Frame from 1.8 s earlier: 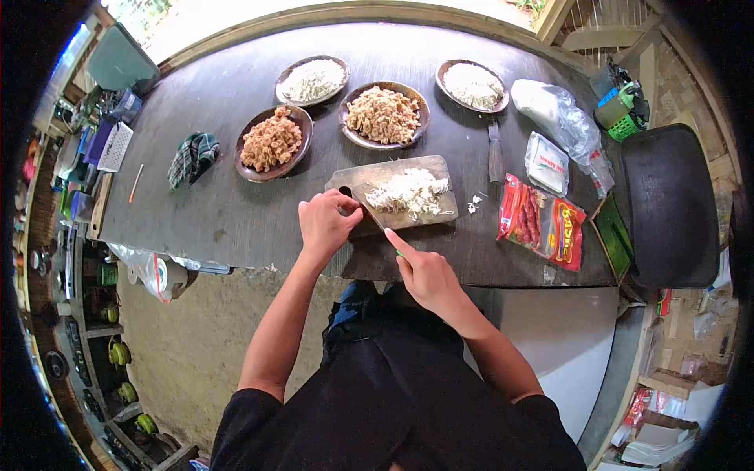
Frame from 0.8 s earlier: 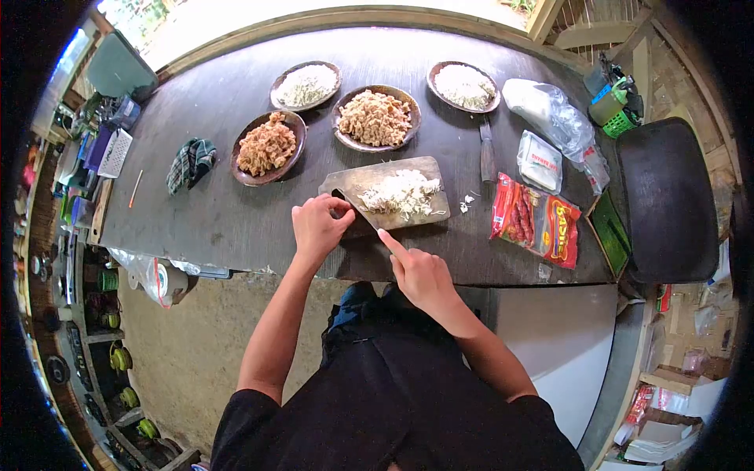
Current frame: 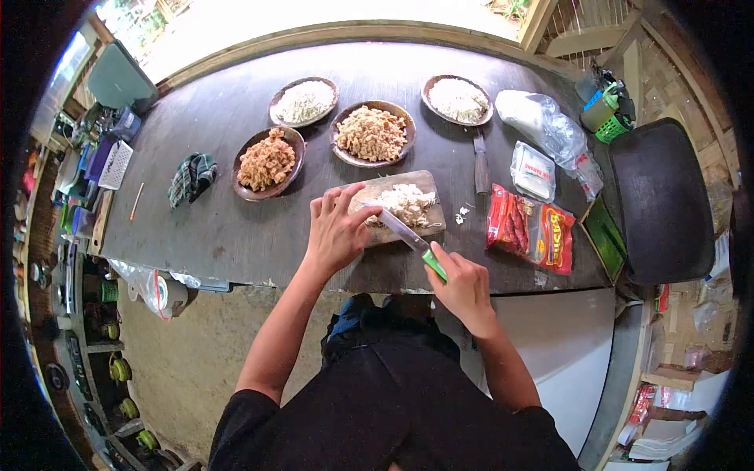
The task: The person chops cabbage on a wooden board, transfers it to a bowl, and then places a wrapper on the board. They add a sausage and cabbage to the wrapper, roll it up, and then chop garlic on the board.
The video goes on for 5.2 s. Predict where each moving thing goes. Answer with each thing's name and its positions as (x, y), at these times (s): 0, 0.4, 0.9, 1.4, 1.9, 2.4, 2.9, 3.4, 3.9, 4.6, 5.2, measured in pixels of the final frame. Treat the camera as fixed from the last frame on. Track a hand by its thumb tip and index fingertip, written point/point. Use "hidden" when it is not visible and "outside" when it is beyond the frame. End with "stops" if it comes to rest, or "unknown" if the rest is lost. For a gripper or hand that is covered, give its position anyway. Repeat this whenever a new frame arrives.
wooden cutting board: (385, 208) (383, 209) (382, 213) (382, 203) (381, 170) (399, 118) (403, 85) (405, 83) (403, 79) (402, 72) (410, 74)
green-handled knife: (411, 238) (432, 211) (426, 200) (446, 207) (454, 159) (469, 94) (437, 88) (451, 93) (468, 103) (456, 93) (440, 88)
pile of chopped cabbage: (403, 204) (403, 204) (393, 210) (393, 195) (395, 160) (418, 104) (425, 69) (428, 71) (431, 74) (427, 62) (442, 63)
left hand: (361, 228)/(378, 209) (362, 240)/(337, 197) (366, 257)/(349, 188) (361, 247)/(351, 178) (341, 178)/(334, 132) (371, 117)/(350, 98) (388, 79)/(365, 63) (396, 80)/(373, 63) (393, 76)/(370, 59) (390, 70)/(367, 53) (400, 73)/(376, 56)
right hand: (429, 267)/(432, 244) (440, 245)/(449, 242) (432, 234)/(443, 232) (435, 229)/(452, 213) (438, 196)/(453, 183) (460, 128)/(465, 127) (446, 117)/(449, 90) (455, 117)/(462, 96) (470, 126)/(478, 107) (461, 117)/(469, 96) (444, 114)/(446, 94)

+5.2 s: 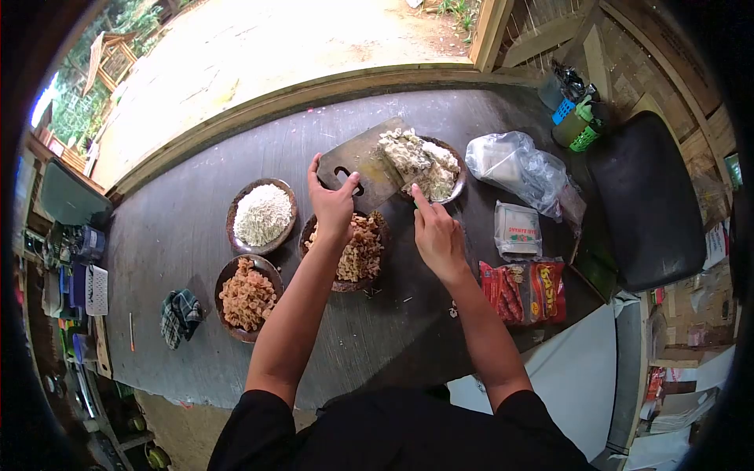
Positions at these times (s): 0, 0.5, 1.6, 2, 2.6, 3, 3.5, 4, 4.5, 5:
wooden cutting board: (368, 164) (358, 165) (360, 171) (356, 168) (358, 164) (359, 164) (363, 166) (364, 170) (339, 172) (319, 245)
green-handled knife: (406, 180) (425, 180) (425, 184) (430, 189) (383, 193) (396, 188) (387, 196) (384, 189) (438, 204) (452, 226)
pile of chopped cabbage: (404, 152) (416, 169) (426, 174) (426, 174) (426, 174) hidden hidden hidden hidden hidden
left hand: (358, 175)/(325, 154) (344, 176)/(311, 156) (340, 185)/(307, 158) (338, 180)/(307, 152) (338, 177)/(305, 151) (340, 175)/(306, 150) (342, 179)/(308, 155) (344, 180)/(312, 154) (318, 188)/(284, 164) (286, 268)/(249, 237)
right hand: (418, 213)/(415, 186) (433, 209)/(436, 187) (432, 214)/(434, 190) (434, 213)/(436, 188) (409, 234)/(404, 205) (414, 226)/(410, 199) (410, 235)/(405, 207) (412, 230)/(408, 202) (443, 228)/(445, 204) (460, 270)/(465, 239)

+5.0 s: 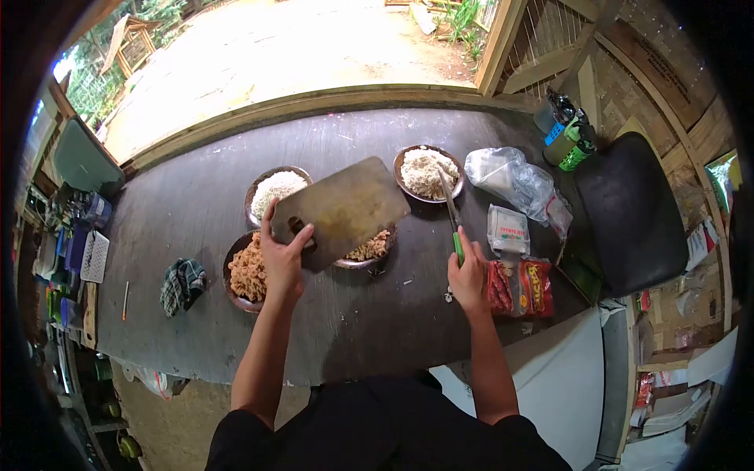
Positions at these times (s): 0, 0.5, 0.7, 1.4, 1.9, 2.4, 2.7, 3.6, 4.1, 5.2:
wooden cutting board: (341, 212) (341, 331) (343, 329) (345, 333) (338, 331) (334, 335) stops
green-handled knife: (451, 215) (426, 286) (425, 285) (428, 295) stops
left hand: (310, 227)/(279, 199) (314, 340)/(292, 304) (320, 337)/(291, 299) (335, 360)/(319, 339) (323, 354)/(319, 340) (297, 390)/(296, 377) (276, 450)/(273, 442) (218, 421)/(218, 414) (253, 360)/(248, 347) (224, 407)/(226, 399)
right hand: (457, 254)/(462, 227) (430, 321)/(435, 299) (431, 318)/(436, 298) (415, 366)/(422, 345) (387, 367)/(395, 341) (359, 385)/(364, 366) (344, 443)/(343, 434) (278, 417)/(284, 409) (255, 344)/(252, 332) (240, 424)/(242, 415)

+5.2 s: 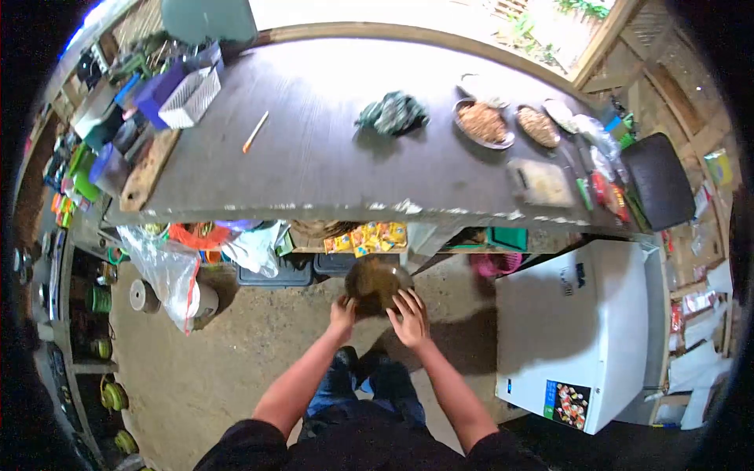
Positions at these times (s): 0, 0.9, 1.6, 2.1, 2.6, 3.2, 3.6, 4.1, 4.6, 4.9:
empty brown plate: (378, 284) (562, 262) (549, 114) (521, 91) stops
left hand: (352, 296)/(349, 291) (544, 269)/(538, 252) (540, 113)/(532, 102) (515, 93)/(510, 89) (515, 96)/(498, 88) (561, 124)/(559, 120) (604, 173)/(605, 171) (597, 173)/(595, 171) (599, 171)/(596, 170) (612, 165)/(611, 164)
right hand: (388, 310)/(395, 296) (577, 289)/(577, 275) (568, 135)/(565, 124) (540, 101)/(540, 100) (537, 101)/(536, 102) (584, 142)/(581, 138) (605, 176)/(604, 173) (606, 175)/(604, 173) (608, 172)/(608, 171) (617, 168)/(617, 166)

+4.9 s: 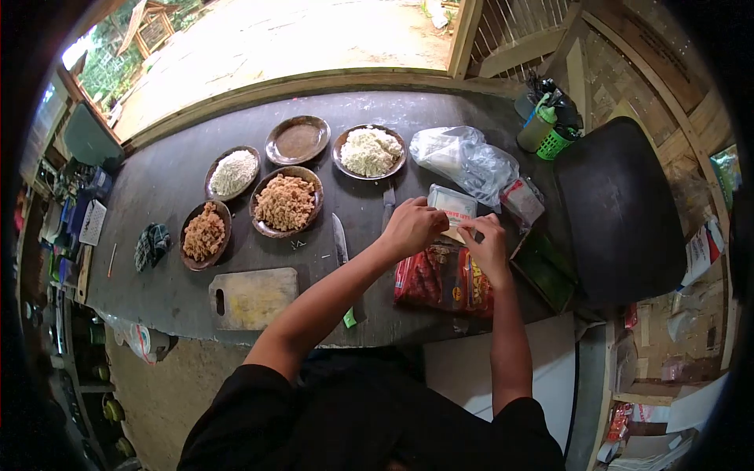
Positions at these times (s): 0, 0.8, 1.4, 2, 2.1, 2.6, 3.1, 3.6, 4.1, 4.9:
thin white wrapper sheet: (455, 228) (264, 272) (252, 306) stops
left hand: (442, 229)/(441, 226) (251, 273)/(248, 270) (243, 300)/(239, 284) (253, 292)/(250, 283) (252, 289)/(250, 282) (240, 293)/(242, 290) (243, 289)/(244, 287) (243, 289)/(244, 285) (239, 298)/(239, 296) (242, 295)/(243, 294)
right hand: (461, 229)/(463, 225) (278, 267)/(279, 264) (263, 296)/(257, 277) (261, 291)/(261, 283) (260, 288)/(260, 281) (263, 290)/(264, 287) (261, 291)/(260, 286) (265, 287)/(263, 284) (264, 297)/(263, 295) (264, 294)/(263, 291)

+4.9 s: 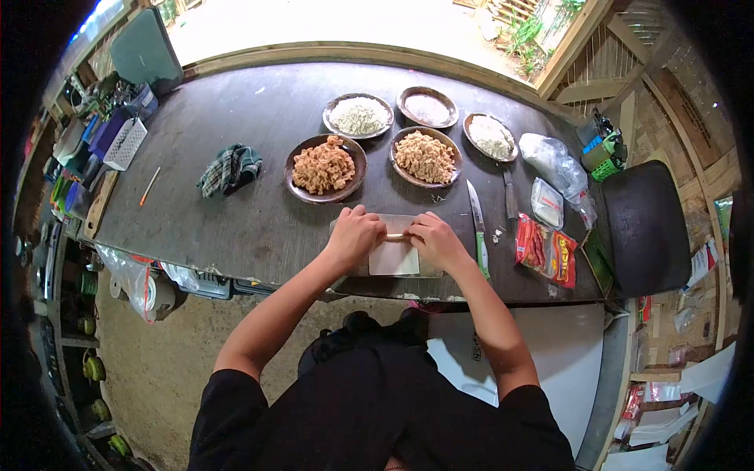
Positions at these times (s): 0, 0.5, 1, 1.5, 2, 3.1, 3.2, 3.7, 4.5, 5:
left hand: (379, 238)/(379, 237) (378, 249)/(374, 247) (380, 242)/(377, 240) (379, 254)/(375, 252) (382, 242)/(376, 243) (383, 258)/(378, 255) (384, 255)/(379, 253) (385, 252)/(381, 249) (387, 253)/(381, 249) (392, 255)/(385, 251)
right hand: (411, 238)/(408, 236) (414, 250)/(411, 246) (413, 244)/(409, 238) (416, 254)/(413, 249) (417, 249)/(414, 243) (415, 257)/(415, 252) stops

